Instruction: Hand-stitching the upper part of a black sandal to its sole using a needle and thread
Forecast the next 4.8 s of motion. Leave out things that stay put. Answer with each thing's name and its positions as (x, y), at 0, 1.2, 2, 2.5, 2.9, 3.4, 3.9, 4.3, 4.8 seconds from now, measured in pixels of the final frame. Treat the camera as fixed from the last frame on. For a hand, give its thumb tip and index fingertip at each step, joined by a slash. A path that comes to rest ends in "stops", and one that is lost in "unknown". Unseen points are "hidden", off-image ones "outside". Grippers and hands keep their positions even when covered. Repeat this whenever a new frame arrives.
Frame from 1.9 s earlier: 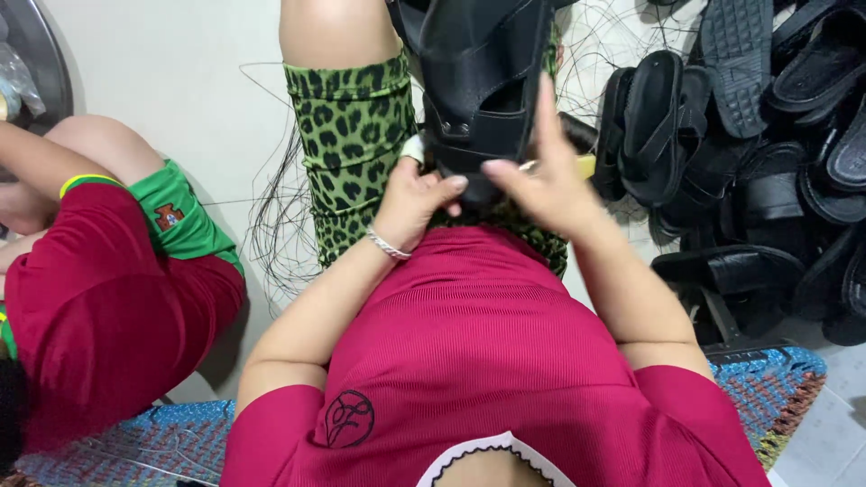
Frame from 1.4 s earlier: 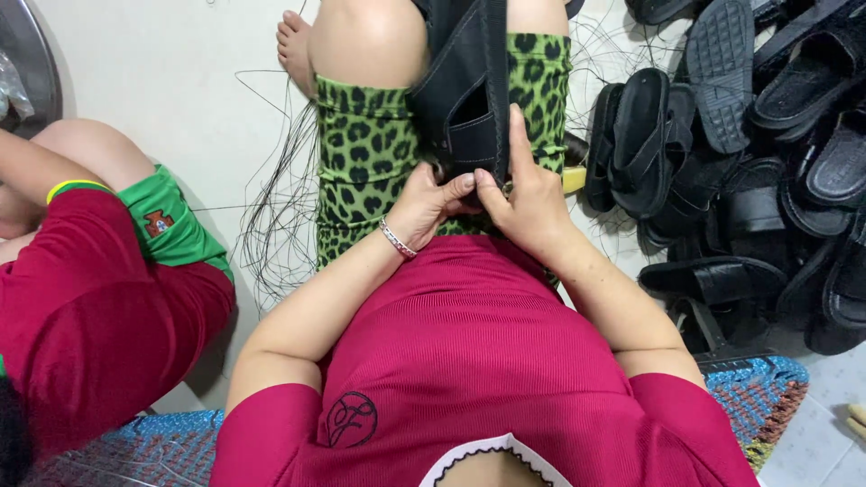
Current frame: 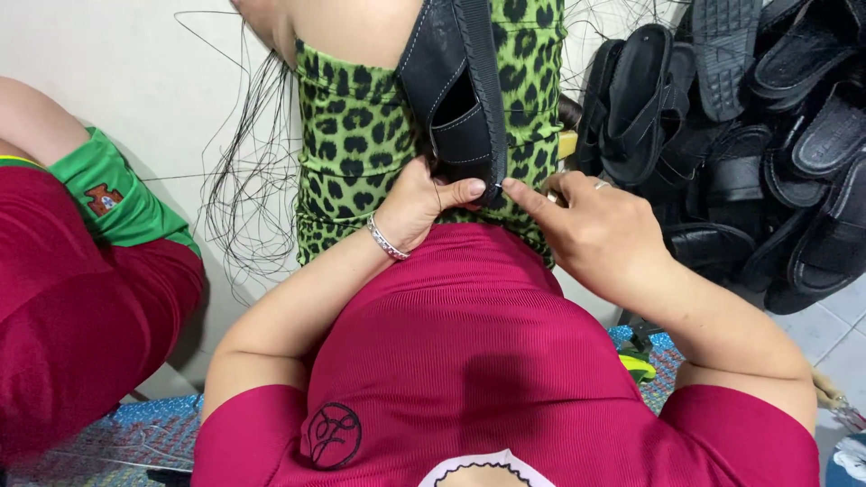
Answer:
black cross-strap sandal: (457, 74) (447, 32) (459, 50) (457, 43) (457, 72) (465, 154) stops
wooden-handled stitching awl: (552, 198) (558, 227) stops
length of black thread: hidden hidden hidden hidden outside (466, 278) (474, 321) (453, 284) (448, 271)
left hand: (484, 188)/(476, 156) (205, 75)/(193, 84) (356, 30)/(345, 23) (340, 38)/(339, 35) outside (440, 282)/(434, 273) (450, 354)/(463, 341) (446, 312)/(450, 280) (476, 341)/(468, 250)
right hand: (547, 203)/(513, 188) (515, 156)/(494, 149) (517, 136)/(500, 136) (513, 131)/(493, 130) (514, 147)/(494, 146) (607, 208)/(605, 154) (488, 309)/(474, 286) (482, 282)/(463, 283) (475, 280)/(459, 272)

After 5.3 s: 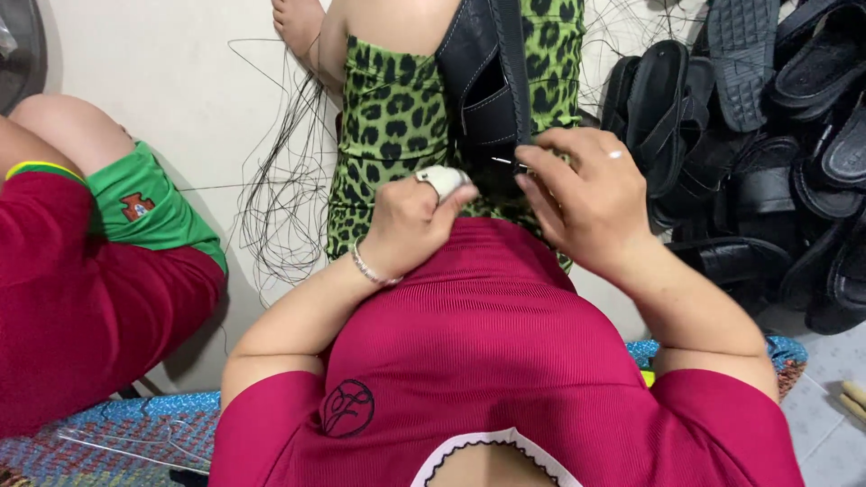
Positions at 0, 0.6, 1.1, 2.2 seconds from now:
wooden-handled stitching awl: (534, 168) (622, 195) (593, 168) (614, 180)
length of black thread: (476, 173) (483, 168) (421, 172) (560, 195)
left hand: (481, 191)/(458, 192) (443, 173)/(438, 172) (60, 166)/(65, 166) (547, 199)/(536, 193)
right hand: (525, 172)/(520, 153) (634, 217)/(622, 156) (588, 164)/(578, 186) (595, 191)/(585, 193)

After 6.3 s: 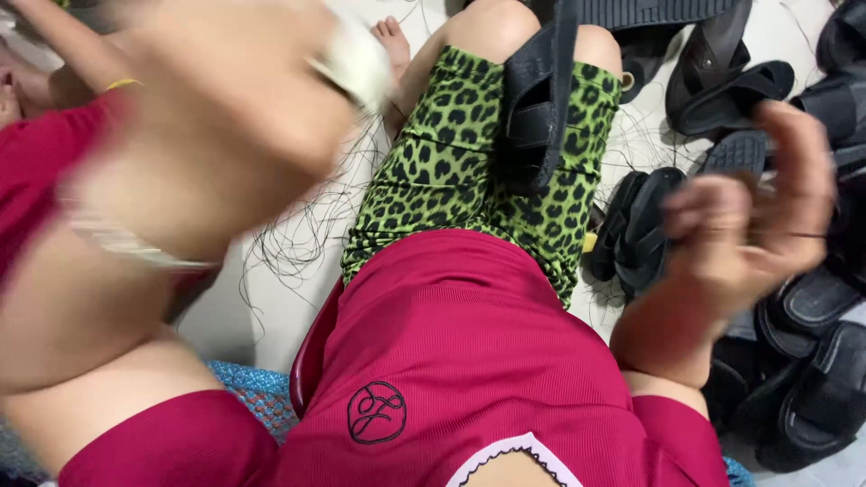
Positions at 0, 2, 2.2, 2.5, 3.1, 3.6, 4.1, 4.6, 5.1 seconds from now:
black cross-strap sandal: (539, 88) (539, 88) (539, 88) (539, 88) (539, 88) (522, 151) (525, 144) (516, 142) (513, 147)
wooden-handled stitching awl: hidden (736, 239) (714, 250) (641, 240) (627, 194) (595, 214) (570, 230) (569, 243) (550, 237)
length of black thread: (507, 142) (448, 47) (468, 143) (479, 146) (335, 154) hidden hidden hidden hidden
right hand: (714, 175)/(776, 122) (852, 231)/(814, 226) (805, 238)/(773, 236) (631, 219)/(619, 225) (628, 180)/(633, 155) (505, 267)/(533, 199) (575, 253)/(557, 221) (580, 254)/(546, 234) (565, 250)/(542, 229)

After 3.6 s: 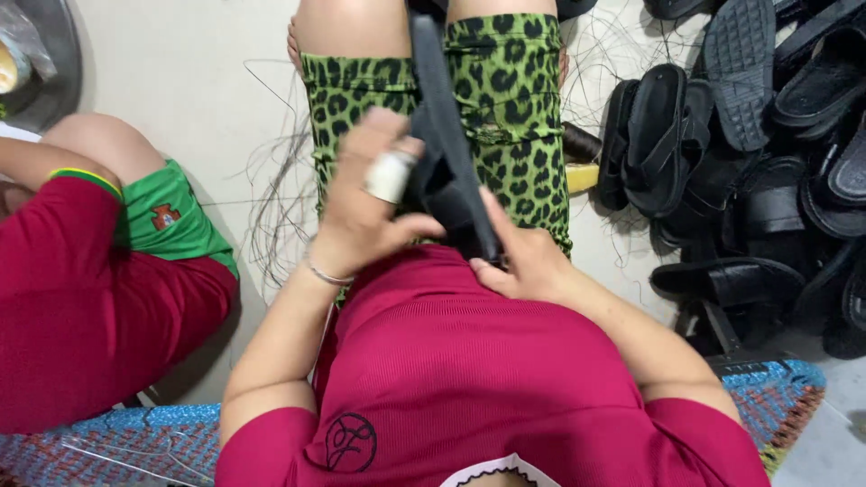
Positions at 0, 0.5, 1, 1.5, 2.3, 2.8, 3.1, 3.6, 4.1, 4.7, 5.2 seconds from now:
black cross-strap sandal: (444, 149) (449, 135) (441, 133) (442, 137) (445, 137) (438, 139) (433, 133) (403, 119) (403, 119) (403, 119) (441, 124)
wooden-handled stitching awl: (550, 187) (531, 208) (534, 222) (512, 220) (535, 208) (552, 200) (545, 197) (477, 234) (503, 205) (538, 166) (539, 170)
length of black thread: hidden hidden hidden hidden (452, 201) (506, 203) (501, 204) (460, 226) (438, 210) (394, 194) (367, 207)
left hand: (446, 228)/(414, 140) (494, 258)/(478, 146) (497, 258)/(484, 154) (496, 254)/(486, 153) (464, 253)/(469, 244) (462, 202)/(462, 171) (464, 201)/(462, 200) (448, 206)/(451, 181) (355, 208)/(377, 217) (220, 118)/(262, 119) (191, 201)/(200, 217)
right hand: (478, 260)/(486, 181) (543, 230)/(514, 203) (548, 231)/(506, 219) (532, 230)/(502, 213) (509, 209)/(512, 206) (600, 211)/(556, 191) (531, 194)/(523, 218) (464, 233)/(460, 224) (783, 98)/(787, 74) (524, 141)/(534, 186) (473, 174)/(468, 110)

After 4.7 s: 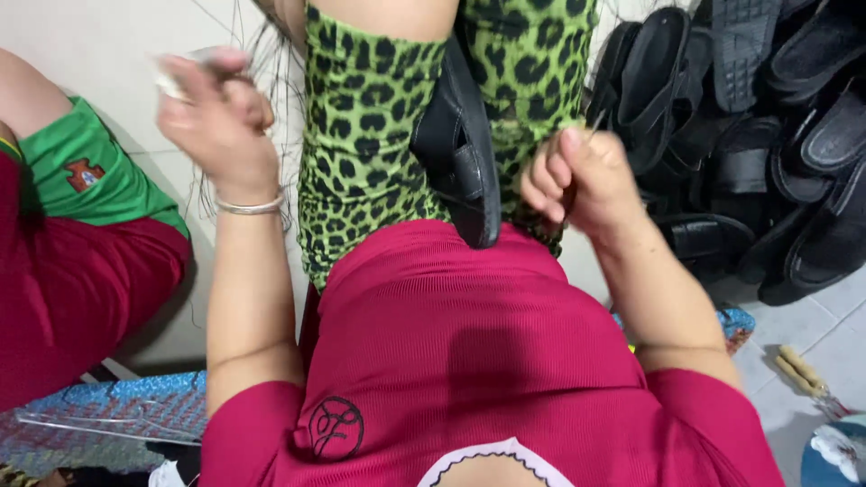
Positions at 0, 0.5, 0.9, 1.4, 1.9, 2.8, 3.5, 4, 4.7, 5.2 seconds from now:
black cross-strap sandal: (460, 135) (469, 99) (489, 80) (495, 70) (485, 61) (484, 59) (474, 60) (470, 61) (476, 59) (484, 69)
wooden-handled stitching awl: (579, 162) (576, 163) (574, 163) (572, 164) (566, 158) (518, 169) (547, 163) (559, 167) (516, 158) (599, 173)
length of black thread: (406, 183) (346, 157) (444, 129) hidden hidden (495, 174) (488, 157) (488, 159) (487, 161) (534, 168)
left hand: (167, 68)/(224, 65) (126, 147)/(142, 168) (251, 123)/(232, 107) (513, 200)/(490, 93) (518, 187)/(499, 94) (503, 230)/(504, 219) (468, 168)/(468, 121) (494, 183)/(498, 145) (498, 177)/(491, 124) (473, 164)/(468, 125)
right hand: (569, 131)/(570, 183) (493, 155)/(495, 74) (526, 142)/(541, 88) (579, 184)/(551, 156) (580, 176)/(537, 142) (527, 176)/(531, 161) (563, 168)/(539, 156) (565, 174)/(523, 165) (531, 162)/(523, 153) (578, 171)/(562, 175)

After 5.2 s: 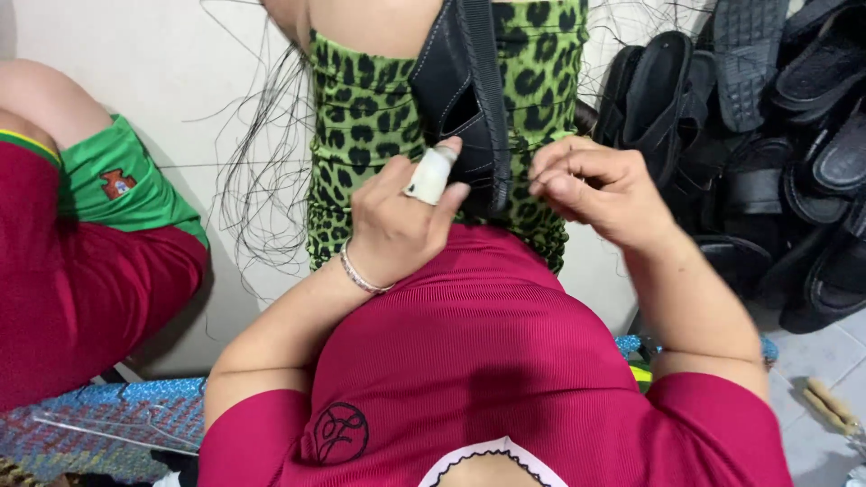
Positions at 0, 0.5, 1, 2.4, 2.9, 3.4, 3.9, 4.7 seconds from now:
black cross-strap sandal: (463, 92) (459, 93) (459, 93) (459, 93) (459, 70) (467, 67) (458, 97) (458, 97)
wooden-handled stitching awl: (582, 183) hidden hidden (533, 170) (555, 161) (502, 160) stops
length of black thread: (517, 180) (462, 200) (445, 184) (441, 188) (166, 93) (190, 97) (381, 175) (370, 174)
left hand: (457, 179)/(450, 143) (449, 203)/(445, 174) (359, 220)/(376, 227) (235, 143)/(196, 119) (481, 124)/(493, 107) (479, 116)/(482, 102) (215, 164)/(196, 174) (176, 178)/(182, 183)
right hand: (561, 181)/(548, 187) (482, 204)/(472, 197) (771, 72)/(793, 53) (551, 190)/(513, 163) (565, 179)/(517, 153) (517, 180)/(508, 151) (514, 176)/(512, 159) (523, 181)/(517, 164)

